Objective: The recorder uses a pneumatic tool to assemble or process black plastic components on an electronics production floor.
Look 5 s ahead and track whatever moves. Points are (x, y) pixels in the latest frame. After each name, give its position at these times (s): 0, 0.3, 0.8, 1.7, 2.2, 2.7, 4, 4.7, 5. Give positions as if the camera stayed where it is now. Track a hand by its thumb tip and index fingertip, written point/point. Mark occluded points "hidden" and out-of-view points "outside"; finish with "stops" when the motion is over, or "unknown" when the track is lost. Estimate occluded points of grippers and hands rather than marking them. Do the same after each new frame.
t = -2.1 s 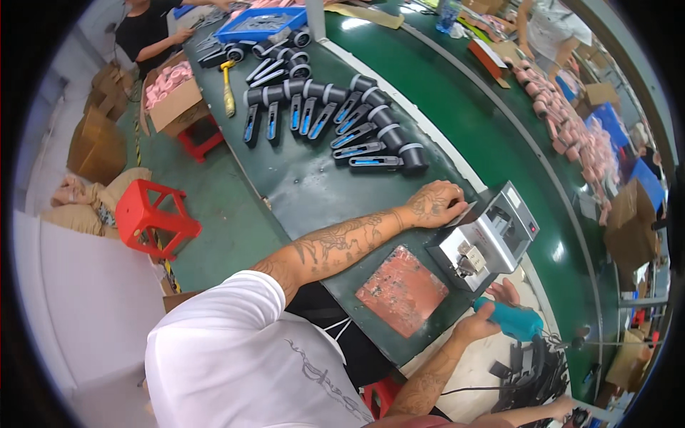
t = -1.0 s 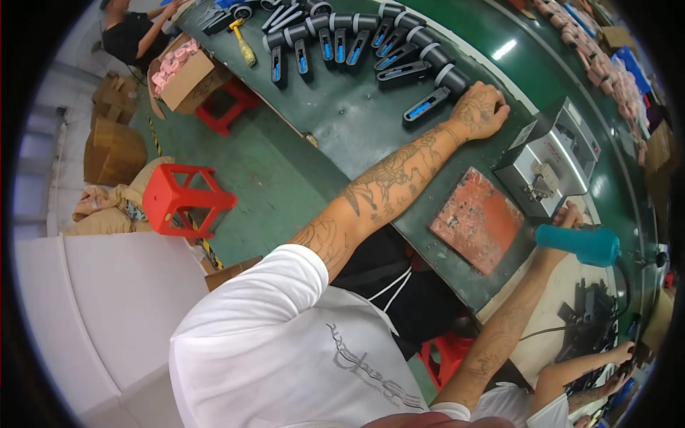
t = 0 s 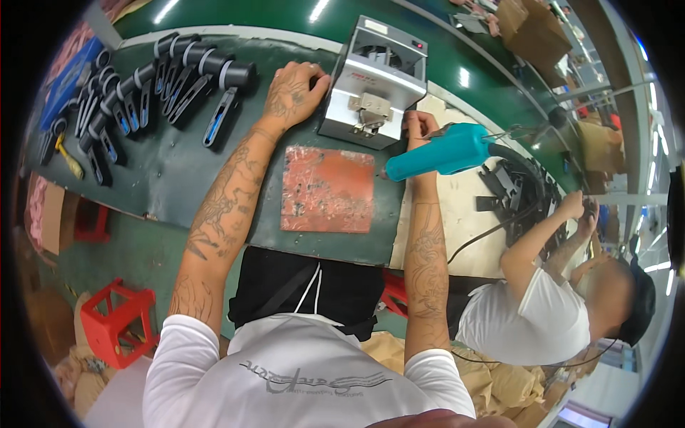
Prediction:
left hand: (326, 80)/(319, 81) (329, 78)/(322, 80) (334, 80)/(327, 81) (203, 94)/(177, 76) (193, 85)/(161, 75) (174, 105)/(142, 99) (133, 145)/(102, 142) (220, 235)/(193, 221) (311, 241)/(294, 210)
right hand: (410, 112)/(407, 114) (410, 116)/(410, 116) (416, 120)/(414, 115) (405, 111)/(402, 111) (405, 112)/(403, 113) (408, 111)/(404, 111) (409, 114)/(405, 110) (412, 122)/(413, 111) (494, 150)/(493, 141)

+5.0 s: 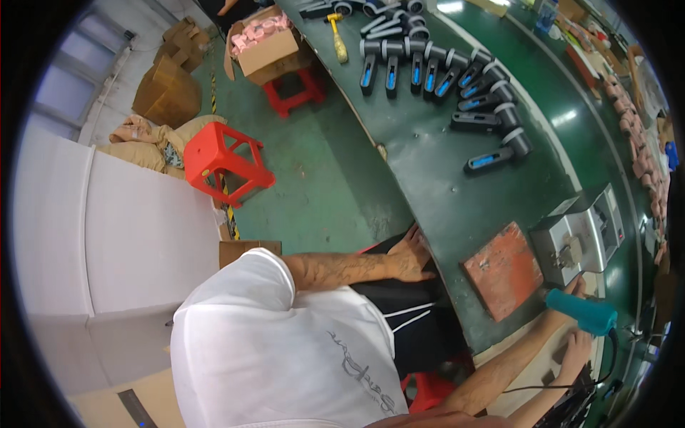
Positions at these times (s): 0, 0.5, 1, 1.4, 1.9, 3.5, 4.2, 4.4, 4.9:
teal powered screwdriver: (584, 312) (584, 312) (590, 317) (554, 407) (549, 403) (608, 297) (601, 292) (604, 288) (619, 267)
black handled plastic housing with round head: hidden hidden (579, 340) (582, 330) (574, 339) (531, 287) stops
left hand: (439, 284)/(452, 254) (429, 273)/(438, 244) (444, 338)/(428, 321) (577, 351)/(580, 323) (562, 337)/(568, 322) (520, 296)/(535, 276) (521, 295)/(533, 275) (522, 294)/(533, 275) (525, 287)/(533, 277)
right hand: (589, 349)/(594, 341) (581, 288)/(588, 282) (574, 295)/(590, 292) (553, 388)/(555, 380) (545, 387)/(554, 377) (604, 286)/(596, 272) (594, 281)/(579, 279) (600, 278)/(584, 273) (612, 251)/(601, 245)

